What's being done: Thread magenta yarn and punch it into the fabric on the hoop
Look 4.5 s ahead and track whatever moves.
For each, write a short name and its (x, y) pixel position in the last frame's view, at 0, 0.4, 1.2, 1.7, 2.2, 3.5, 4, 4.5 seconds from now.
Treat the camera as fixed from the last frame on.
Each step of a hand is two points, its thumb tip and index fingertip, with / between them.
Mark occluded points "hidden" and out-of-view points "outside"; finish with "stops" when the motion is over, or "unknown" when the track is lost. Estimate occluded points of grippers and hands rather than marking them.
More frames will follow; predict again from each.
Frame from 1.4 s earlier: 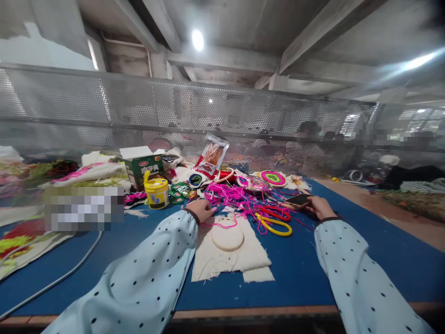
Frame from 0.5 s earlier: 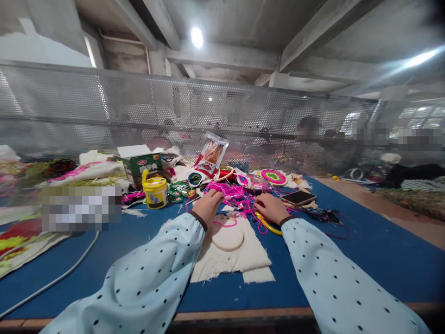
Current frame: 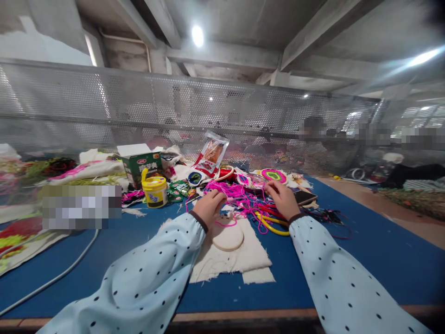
left hand: (226, 199)/(227, 201) (226, 200)/(227, 202) (232, 208)/(229, 209) (232, 209)/(227, 211) (233, 209)/(227, 212) (233, 216)/(241, 209) (230, 213)/(240, 209) (235, 216)/(240, 202)
right hand: (267, 187)/(265, 188) (254, 198)/(256, 196) (251, 197)/(252, 197) (250, 199)/(251, 198) (249, 199)/(251, 198) (245, 203)/(244, 203) (254, 194)/(252, 192) (243, 211)/(241, 205)

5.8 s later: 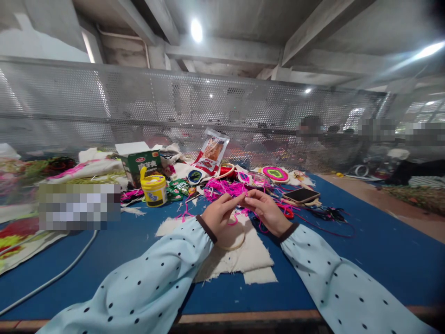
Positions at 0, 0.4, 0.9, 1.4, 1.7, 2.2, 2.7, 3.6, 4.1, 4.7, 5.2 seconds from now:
pink punch needle: hidden hidden hidden hidden hidden hidden (232, 206) (226, 203) (242, 214) (289, 180) (274, 181)
magenta yarn: (227, 189) (226, 189) (226, 189) (226, 188) (226, 189) (228, 190) (235, 192) (236, 193) (226, 190) (233, 193) (233, 191)
left hand: (234, 206)/(246, 194) (233, 203)/(245, 191) (234, 204)/(244, 194) (233, 204)/(243, 193) (232, 203)/(242, 193) (232, 207)/(243, 199) (227, 189)/(222, 189) (220, 185)/(217, 183) (237, 210)/(246, 205) (227, 250)/(226, 210) (230, 255)/(227, 209)
right hand: (247, 200)/(247, 198) (248, 199)/(248, 197) (247, 196)/(247, 196) (250, 195)/(245, 194) (251, 193)/(249, 195) (255, 190)/(253, 191) (243, 202)/(231, 208) (245, 200)/(249, 211) (245, 198)/(245, 208) (287, 176)/(288, 180) (276, 176)/(275, 189)

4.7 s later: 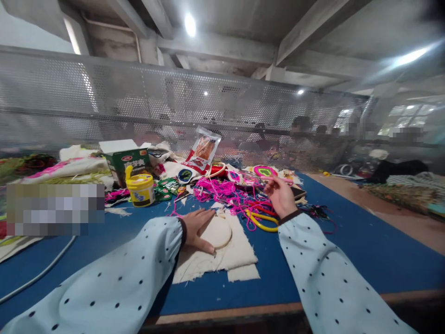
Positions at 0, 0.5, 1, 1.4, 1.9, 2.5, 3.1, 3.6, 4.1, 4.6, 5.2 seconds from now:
wooden embroidery hoop with cream fabric: (216, 232) (217, 231) (223, 230) (222, 230) (226, 228) (225, 235) (227, 230) (223, 231) (223, 230) (227, 229) (227, 230)
pink punch needle: (275, 180) (260, 180) (265, 180) (250, 187) (238, 196) (233, 204) (242, 204) (232, 219) (228, 216) (233, 205) (232, 205)
left hand: (213, 249)/(214, 210) (215, 255)/(215, 208) (218, 256)/(216, 204) (216, 254)/(216, 214) (218, 248)/(215, 221) (220, 244)/(218, 224) (222, 241)/(221, 217) (222, 241)/(223, 215) (221, 241)/(222, 216) (217, 244)/(216, 228) (218, 223)/(215, 227)
right hand: (273, 176)/(274, 179) (262, 176)/(262, 189) (260, 178)/(256, 184) (245, 185)/(242, 189) (237, 195)/(233, 200) (230, 203)/(228, 208) (232, 209)/(231, 211) (222, 224)/(222, 222) (219, 221)/(223, 223) (224, 209)/(225, 217) (224, 210)/(224, 219)

